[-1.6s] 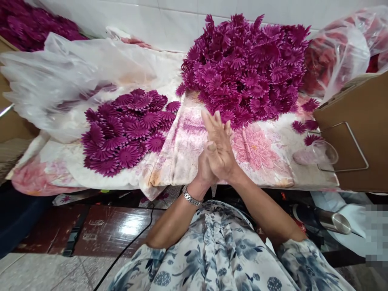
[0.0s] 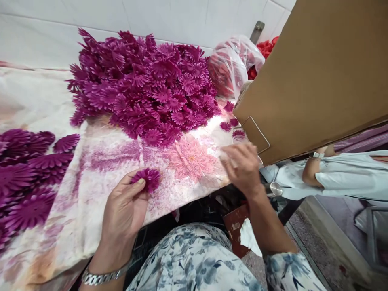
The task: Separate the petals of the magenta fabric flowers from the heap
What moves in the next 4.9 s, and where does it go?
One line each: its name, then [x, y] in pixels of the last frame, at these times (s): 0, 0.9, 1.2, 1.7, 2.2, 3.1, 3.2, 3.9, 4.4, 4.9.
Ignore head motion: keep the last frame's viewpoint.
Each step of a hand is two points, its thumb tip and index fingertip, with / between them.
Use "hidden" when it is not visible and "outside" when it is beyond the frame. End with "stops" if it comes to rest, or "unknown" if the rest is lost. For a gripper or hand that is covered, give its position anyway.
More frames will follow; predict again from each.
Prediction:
stack of magenta fabric flowers: [147, 179] [160, 180] [153, 184] [153, 184] [153, 184] [147, 189] [139, 193] [117, 209] hidden hidden
left hand: [147, 177]/[145, 170] [163, 176]/[167, 167] [125, 162]/[154, 156] [94, 163]/[134, 146] [54, 158]/[98, 132] [133, 182]/[137, 170] [141, 181]/[145, 170] [127, 181]/[136, 178] unknown
right hand: [220, 157]/[219, 152] [241, 154]/[239, 149] [196, 174]/[186, 167] [108, 177]/[101, 151] [73, 215]/[86, 157] [151, 192]/[152, 178] [147, 194]/[145, 176] [131, 195]/[122, 191] [96, 193]/[102, 153] [106, 201]/[96, 147]

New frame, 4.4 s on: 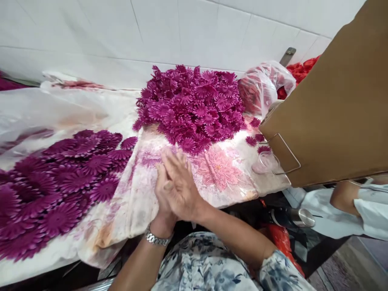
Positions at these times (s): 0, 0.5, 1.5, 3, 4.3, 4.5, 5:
stack of magenta fabric flowers: hidden hidden [176, 188] [168, 195] [173, 205] stops
right hand: [157, 182]/[163, 153] [172, 188]/[168, 149] [184, 189]/[182, 186] [198, 161]/[203, 159] [190, 183]/[185, 186] [190, 184]/[185, 186] [184, 193]/[182, 192]

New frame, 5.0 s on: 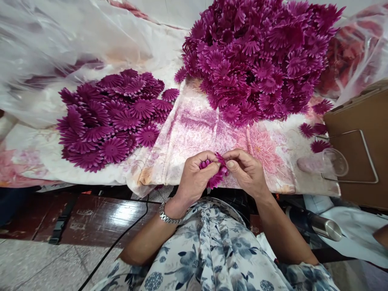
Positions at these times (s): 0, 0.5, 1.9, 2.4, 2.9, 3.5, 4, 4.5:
stack of magenta fabric flowers: [215, 171] [204, 171] [211, 159] [214, 164] [219, 156] [215, 159] [216, 162] [214, 153]
left hand: [221, 164]/[221, 167] [211, 161]/[207, 164] [213, 158]/[217, 148] [219, 163]/[221, 150] [217, 151]/[217, 141] [218, 153]/[222, 144] [220, 161]/[223, 146] [212, 151]/[214, 140]
right hand: [225, 162]/[222, 161] [239, 150]/[238, 156] [211, 162]/[213, 158] [223, 159]/[220, 160] [274, 74]/[275, 61] [220, 161]/[219, 154] [221, 160]/[218, 162] [258, 104]/[254, 94]

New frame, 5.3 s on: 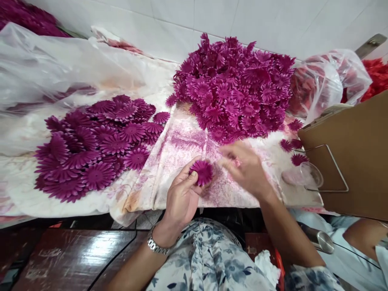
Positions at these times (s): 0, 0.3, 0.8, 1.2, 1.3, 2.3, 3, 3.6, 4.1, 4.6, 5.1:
stack of magenta fabric flowers: [202, 172] [205, 182] [203, 177] [206, 181] [204, 176] [201, 180] [202, 181] [202, 180] [200, 179] [203, 185] [202, 181]
left hand: [200, 170]/[202, 156] [207, 177]/[208, 164] [201, 175]/[204, 163] [205, 176]/[206, 164] [203, 172]/[204, 162] [206, 175]/[206, 161] [206, 177]/[208, 166] [204, 176]/[206, 166] [201, 173]/[203, 164] [209, 180]/[210, 168] [203, 172]/[206, 164]
right hand: [224, 149]/[221, 147] [206, 175]/[207, 179] [213, 163]/[211, 159] [218, 156]/[216, 161] [226, 141]/[222, 145] [199, 178]/[201, 181] [207, 180]/[206, 182] [214, 171]/[215, 170] [246, 144]/[246, 141] [205, 179]/[209, 186] [209, 175]/[209, 173]

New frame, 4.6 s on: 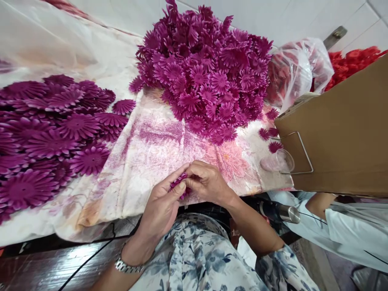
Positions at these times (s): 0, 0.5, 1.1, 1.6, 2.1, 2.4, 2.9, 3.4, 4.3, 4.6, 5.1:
stack of magenta fabric flowers: [180, 185] [179, 181] [179, 180] [176, 185] [178, 188] [172, 185] [175, 185] [170, 182] [176, 181] [175, 184] [168, 178]
left hand: [187, 179]/[187, 165] [179, 171]/[183, 161] [178, 172]/[180, 161] [178, 173]/[182, 163] [183, 183]/[185, 167] [176, 178]/[180, 163] [176, 178]/[180, 164] [175, 172]/[174, 167] [178, 181]/[183, 166] [180, 181]/[181, 165] [166, 174]/[166, 165]
right hand: [182, 178]/[187, 185] [186, 173]/[186, 171] [198, 161]/[197, 152] [220, 141]/[221, 133] [194, 167]/[194, 172] [203, 156]/[205, 145] [195, 159]/[192, 162] [183, 184]/[183, 182] [178, 181]/[179, 180] [183, 177]/[178, 178] [224, 134]/[223, 125]

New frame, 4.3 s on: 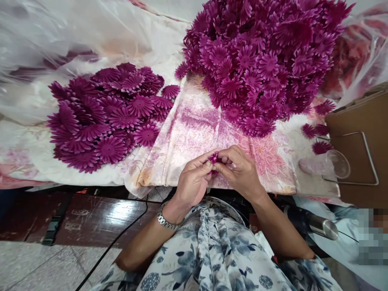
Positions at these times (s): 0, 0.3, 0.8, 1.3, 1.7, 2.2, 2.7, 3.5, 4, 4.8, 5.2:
left hand: [218, 162]/[222, 149] [219, 162]/[220, 148] [207, 153]/[207, 146] [222, 160]/[222, 151] [214, 152]/[212, 146] [220, 157]/[221, 151] [213, 157]/[214, 150] [209, 152]/[210, 151] [206, 150]/[215, 149] [212, 157]/[216, 149] [210, 151]/[212, 143]
right hand: [215, 162]/[217, 162] [220, 159]/[216, 159] [268, 121]/[268, 113] [220, 160]/[218, 165] [258, 125]/[254, 127] [219, 157]/[217, 162] [223, 156]/[219, 160] [263, 125]/[259, 124] [265, 123]/[261, 115] [236, 151]/[230, 154] [256, 133]/[252, 127]

